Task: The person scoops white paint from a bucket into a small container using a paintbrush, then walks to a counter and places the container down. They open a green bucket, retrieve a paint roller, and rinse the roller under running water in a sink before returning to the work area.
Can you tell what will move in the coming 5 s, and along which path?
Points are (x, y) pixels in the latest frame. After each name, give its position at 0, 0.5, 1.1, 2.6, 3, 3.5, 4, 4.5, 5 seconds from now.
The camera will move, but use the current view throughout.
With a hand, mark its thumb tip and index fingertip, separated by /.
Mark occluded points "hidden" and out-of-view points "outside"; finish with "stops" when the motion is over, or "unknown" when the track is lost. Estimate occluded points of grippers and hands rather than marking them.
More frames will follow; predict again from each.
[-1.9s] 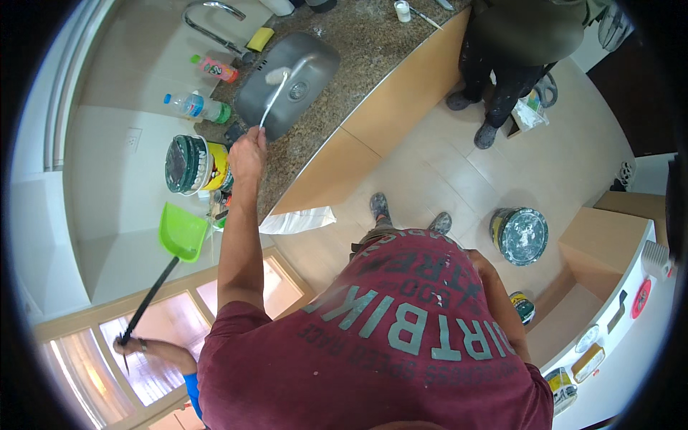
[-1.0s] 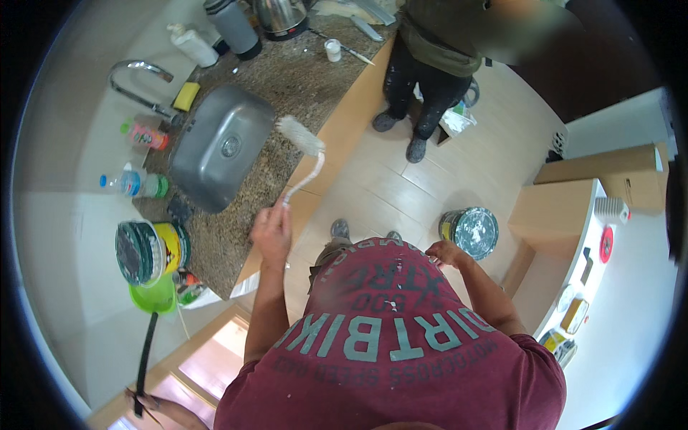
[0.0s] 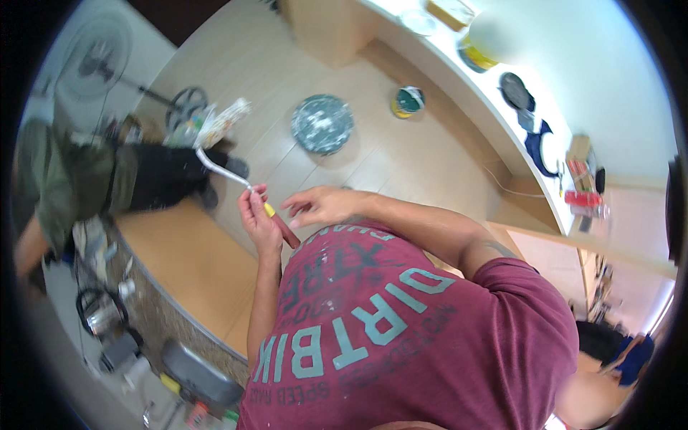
small paint roller with yellow-collared handle: (218, 169) (366, 134) (431, 156) (487, 187) (512, 219) (562, 185) (552, 158) (556, 144) (566, 163)
paintbrush with paint-covered bristles: hidden (559, 174) (559, 174) (559, 174) (559, 174) (559, 174) (549, 169) (551, 161) (561, 159)
round shallow white paint container: (549, 152) (549, 152) (549, 152) (549, 152) (549, 152) (549, 152) (549, 152) (538, 140) (550, 142)
left hand: (254, 195)/(258, 188) (330, 168)/(315, 168) (348, 137)/(333, 142) (447, 79)/(443, 85) (504, 118)/(498, 125) (527, 122)/(516, 123) (521, 117)/(516, 116) (503, 121)/(510, 123) (527, 116)/(522, 121)
right hand: (297, 223)/(289, 208) (397, 165)/(400, 163) (425, 195)/(423, 196) (475, 199)/(481, 204) (498, 210)/(495, 215) (553, 194)/(556, 195) (543, 180)/(546, 177) (539, 174)/(540, 174) (552, 175)/(552, 174)

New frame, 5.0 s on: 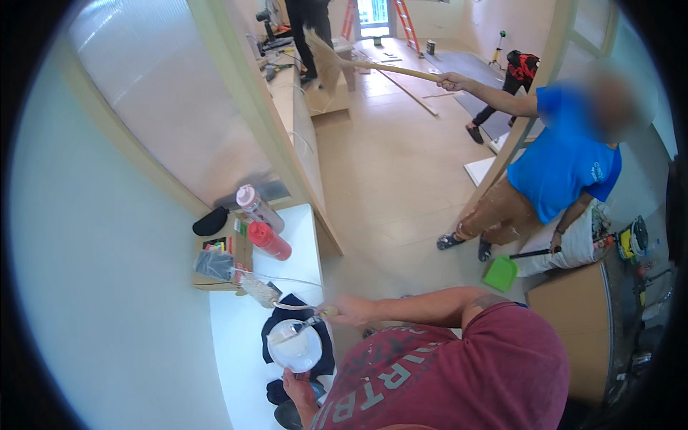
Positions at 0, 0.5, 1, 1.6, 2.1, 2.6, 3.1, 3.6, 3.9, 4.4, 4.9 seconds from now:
small paint roller with yellow-collared handle: (283, 306) (366, 235) (452, 165) (475, 116) (444, 89) (423, 64) (438, 59) (419, 44) (427, 50) (417, 57) (430, 35)
paintbrush with paint-covered bristles: (300, 327) (363, 271) (420, 191) (415, 127) (388, 103) (378, 75) (391, 69) (389, 39) (394, 37) (397, 44) (421, 54)
round shallow white paint container: (294, 346) (347, 296) (401, 209) (394, 143) (371, 123) (361, 98) (371, 82) (375, 68) (391, 67) (400, 69) (403, 60)
left hand: (284, 368)/(288, 362) (317, 330)/(321, 322) (367, 240)/(374, 236) (369, 154)/(375, 156) (348, 138)/(355, 139) (338, 113)/(344, 115) (353, 91)/(359, 94) (365, 62)/(372, 67) (389, 56)/(393, 63) (404, 64)/(407, 72) (410, 67)/(410, 73)
right hand: (326, 318)/(320, 313) (384, 266)/(376, 265) (439, 198)/(431, 195) (437, 140)/(433, 137) (409, 112)/(405, 110) (396, 81)/(392, 82) (409, 75)/(406, 76) (399, 51)/(399, 51) (399, 50)/(400, 50) (394, 56)/(398, 56) (414, 50)/(417, 55)

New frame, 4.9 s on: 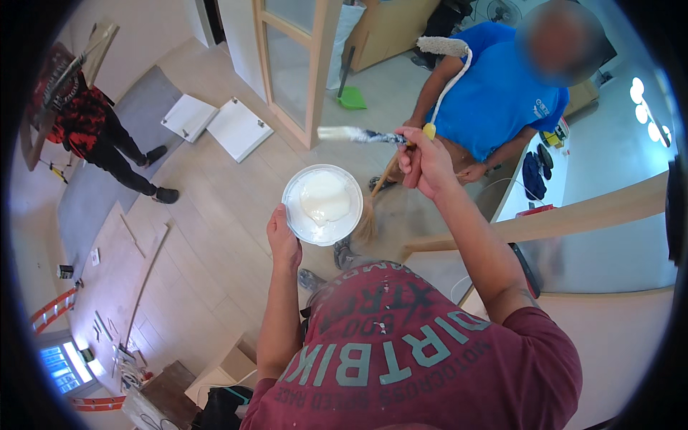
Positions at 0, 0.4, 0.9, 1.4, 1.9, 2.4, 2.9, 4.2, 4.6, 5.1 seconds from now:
small paint roller with yellow-collared handle: (456, 77) (457, 71) (413, 140) (463, 71) (431, 47) (347, 114) (217, 144) (51, 226) (38, 225) (30, 233)
paintbrush with paint-covered bristles: (365, 135) (380, 87) (344, 177) (440, 71) (414, 68) (355, 148) (237, 168) (61, 233) (45, 232) (37, 240)
round shallow white paint container: (321, 204) (308, 215) (292, 200) (282, 213) (253, 200) (247, 210) (175, 263) (88, 337) (79, 336) (59, 323)
left hand: (280, 207)/(294, 203) (276, 218)/(285, 211) (257, 200)/(270, 192) (249, 217)/(258, 209) (231, 213)/(233, 205) (221, 229)/(226, 218) (163, 292)/(165, 281) (91, 358)/(91, 351) (81, 353)/(82, 348) (60, 337)/(62, 334)
right hand: (409, 133)/(398, 133) (410, 97)/(400, 100) (379, 177)/(368, 180) (439, 76)/(435, 81) (412, 62)/(407, 66) (346, 145)/(343, 147) (233, 170)/(231, 179) (62, 234)/(63, 241) (47, 233)/(47, 239) (37, 239)/(37, 245)

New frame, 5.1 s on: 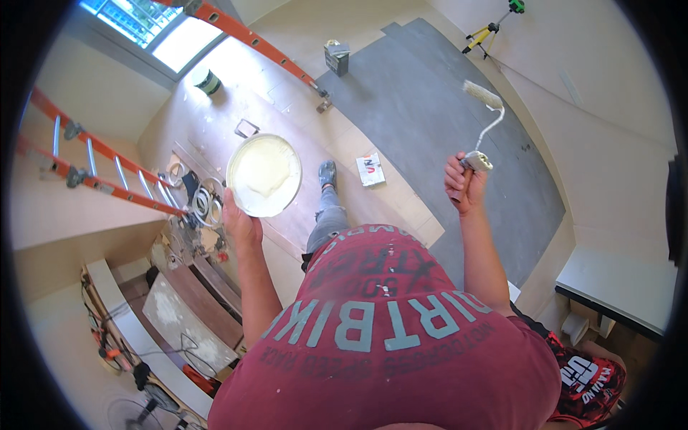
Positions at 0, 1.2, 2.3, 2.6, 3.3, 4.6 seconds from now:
small paint roller with yellow-collared handle: (495, 121) outside (234, 17) (141, 295) (175, 382) outside
paintbrush with paint-covered bristles: (473, 162) outside (240, 102) (210, 298) (237, 394) outside
round shallow white paint container: (263, 175) (294, 77) (370, 292) (392, 336) (374, 400) outside
left hand: (227, 189)/(236, 176) (279, 107)/(278, 104) (382, 322)/(369, 312) (413, 355)/(398, 350) (404, 408)/(390, 405) outside
right hand: (474, 152)/(461, 157) outside (252, 76)/(261, 87) (199, 282)/(203, 284) (229, 386)/(231, 385) outside

